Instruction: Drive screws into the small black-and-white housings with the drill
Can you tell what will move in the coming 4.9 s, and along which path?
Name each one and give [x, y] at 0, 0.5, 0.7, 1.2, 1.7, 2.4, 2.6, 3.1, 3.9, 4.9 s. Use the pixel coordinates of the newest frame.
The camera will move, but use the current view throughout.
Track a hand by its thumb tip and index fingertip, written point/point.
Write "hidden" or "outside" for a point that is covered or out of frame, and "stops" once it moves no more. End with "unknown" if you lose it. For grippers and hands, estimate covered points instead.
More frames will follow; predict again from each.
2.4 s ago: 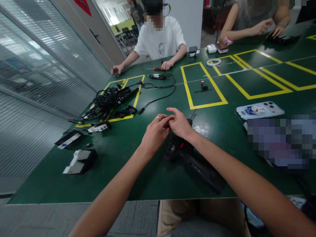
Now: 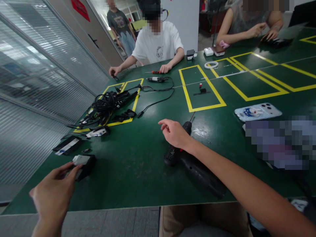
small black-and-white housing: hidden hidden hidden [105, 154] [170, 111] [175, 107] stops
black and red cordless drill: [187, 159] [187, 159] [187, 159] [187, 159] [184, 149] [202, 131] [208, 124] [205, 131] [204, 131] [200, 123]
right hand: [165, 129]/[157, 124] [165, 128]/[157, 125] [165, 128]/[157, 125] [163, 134]/[156, 127] [184, 158]/[183, 137] unknown

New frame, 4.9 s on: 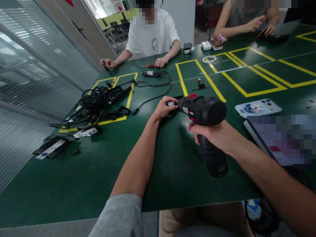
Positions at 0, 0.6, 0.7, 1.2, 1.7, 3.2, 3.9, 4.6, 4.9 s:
black and red cordless drill: [204, 120] [202, 126] [204, 126] stops
right hand: [190, 130]/[189, 129] [190, 135]/[191, 137] [190, 135]/[191, 136] [190, 135]/[188, 131] [191, 136]/[186, 127] [192, 134]/[193, 135] [191, 134]/[190, 123] [191, 135]/[190, 120] [191, 134]/[191, 124]

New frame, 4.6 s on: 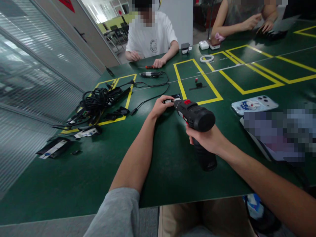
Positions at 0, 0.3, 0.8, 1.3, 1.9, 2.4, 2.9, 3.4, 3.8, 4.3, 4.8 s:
right hand: [185, 132]/[184, 118] [185, 131]/[185, 122] [185, 132]/[186, 124] [185, 132]/[187, 129] [185, 132]/[188, 132] [185, 131]/[187, 131] [185, 132]/[189, 134] [185, 132]/[187, 131] [185, 132]/[187, 132] [184, 132]/[186, 128] [184, 132]/[186, 129]

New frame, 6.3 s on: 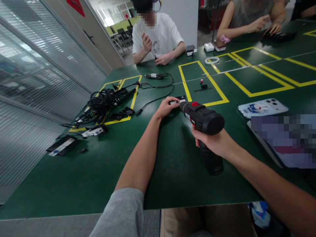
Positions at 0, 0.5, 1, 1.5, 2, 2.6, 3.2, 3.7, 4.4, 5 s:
right hand: [191, 134]/[193, 134] [192, 134]/[195, 136] [192, 134]/[193, 134] [192, 134]/[194, 133] [192, 134]/[193, 132] [192, 134]/[193, 132] [192, 134]/[193, 130] [192, 133]/[191, 122] [191, 134]/[191, 124] [192, 134]/[193, 128]

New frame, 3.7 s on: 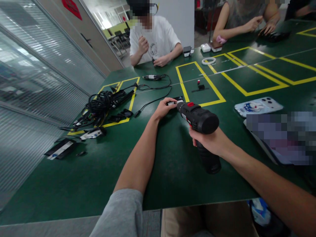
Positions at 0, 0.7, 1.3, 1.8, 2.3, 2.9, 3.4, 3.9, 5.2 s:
right hand: [189, 133]/[188, 123] [188, 134]/[188, 124] [189, 134]/[190, 128] [188, 134]/[190, 129] [189, 134]/[190, 131] stops

